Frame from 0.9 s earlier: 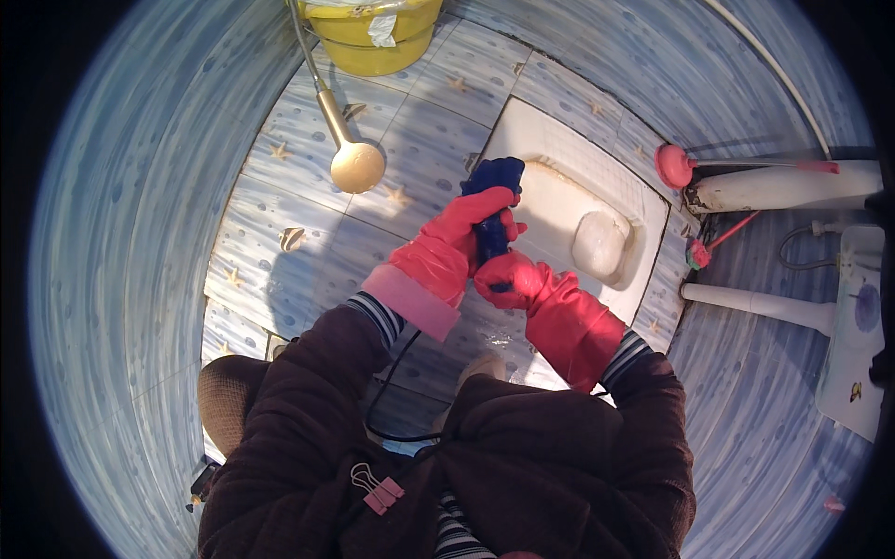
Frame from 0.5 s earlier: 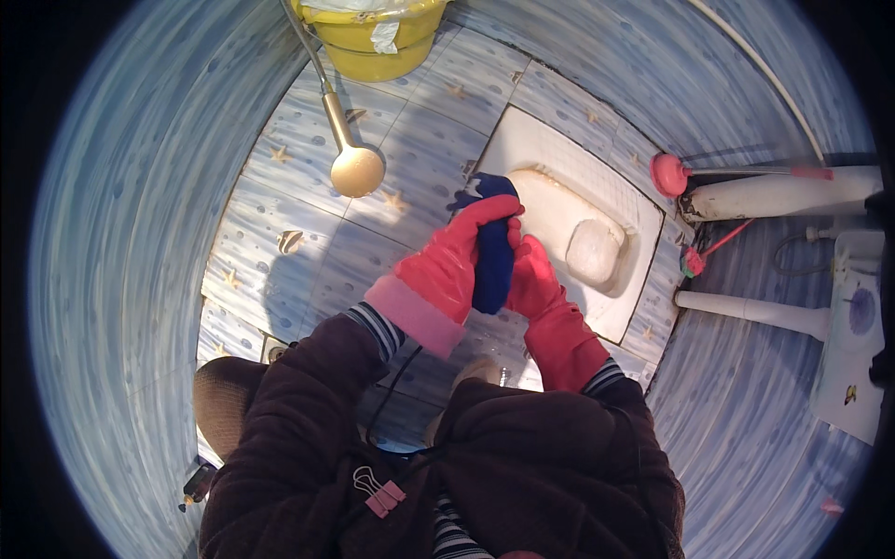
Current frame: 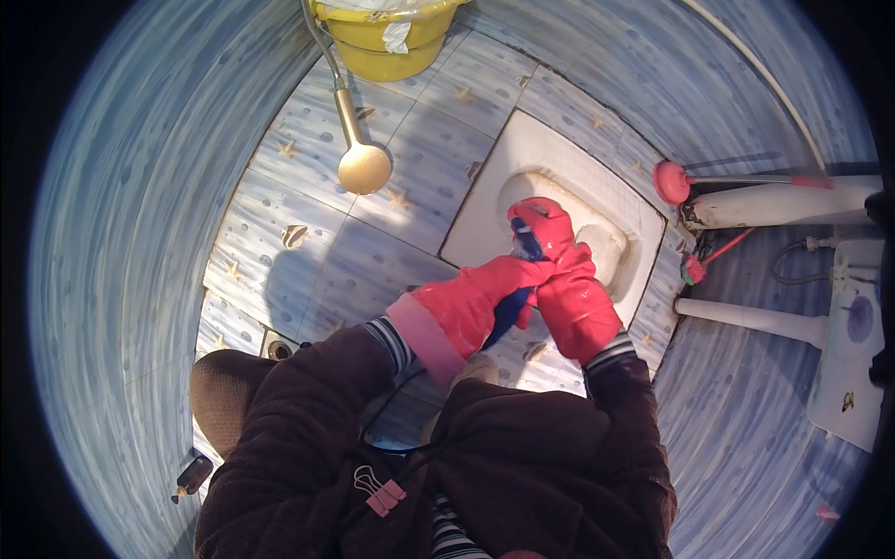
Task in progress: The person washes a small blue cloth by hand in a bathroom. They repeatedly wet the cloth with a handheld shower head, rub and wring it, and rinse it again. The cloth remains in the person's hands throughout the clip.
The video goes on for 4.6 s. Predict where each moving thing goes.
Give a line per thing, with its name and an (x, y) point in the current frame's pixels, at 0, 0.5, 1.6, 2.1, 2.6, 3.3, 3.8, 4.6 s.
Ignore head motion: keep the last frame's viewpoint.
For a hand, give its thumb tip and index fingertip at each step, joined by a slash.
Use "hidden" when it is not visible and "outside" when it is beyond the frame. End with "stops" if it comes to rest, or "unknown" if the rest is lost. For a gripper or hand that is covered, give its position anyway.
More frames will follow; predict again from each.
dark blue cloth: (520, 279) (514, 260) (489, 244) (477, 154) (490, 198) (327, 215) (388, 229) (388, 229)
handheld metal shower head: (361, 161) (361, 161) (361, 161) (361, 161) (361, 161) (361, 161) (361, 161) (365, 131)
left hand: (550, 267)/(541, 287) (543, 241)/(540, 263) (506, 213)/(505, 227) (416, 159)/(420, 176) (404, 147)/(407, 149) (294, 179)/(299, 146) (341, 159)/(352, 128) (325, 158)/(312, 148)
right hand: (518, 213)/(513, 213) (587, 181)/(561, 161) (536, 186)/(536, 185) (516, 161)/(513, 120) (531, 158)/(517, 122) (387, 163)/(393, 151) (477, 214)/(469, 208) (475, 209)/(473, 204)

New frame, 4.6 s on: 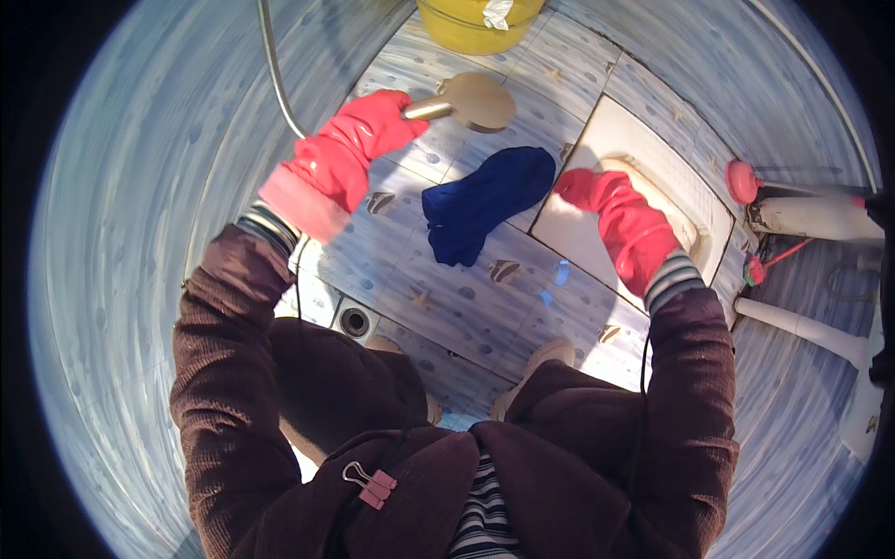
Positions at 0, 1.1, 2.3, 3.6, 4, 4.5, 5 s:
handheld metal shower head: (468, 103) (560, 64) (503, 138) (503, 118) (531, 81) (549, 81) (502, 92)
left hand: (426, 127)/(407, 116) (503, 127)/(485, 122) (432, 175)/(414, 169) (435, 155)/(416, 147) (473, 144)/(454, 139) (492, 144)/(474, 140) (457, 147)/(433, 151)
right hand: (562, 189)/(559, 184) (614, 112)/(613, 120) (601, 105)/(602, 111) (593, 106)/(596, 113) (593, 112)/(595, 119) (584, 131)/(580, 123) (538, 156)/(546, 124)

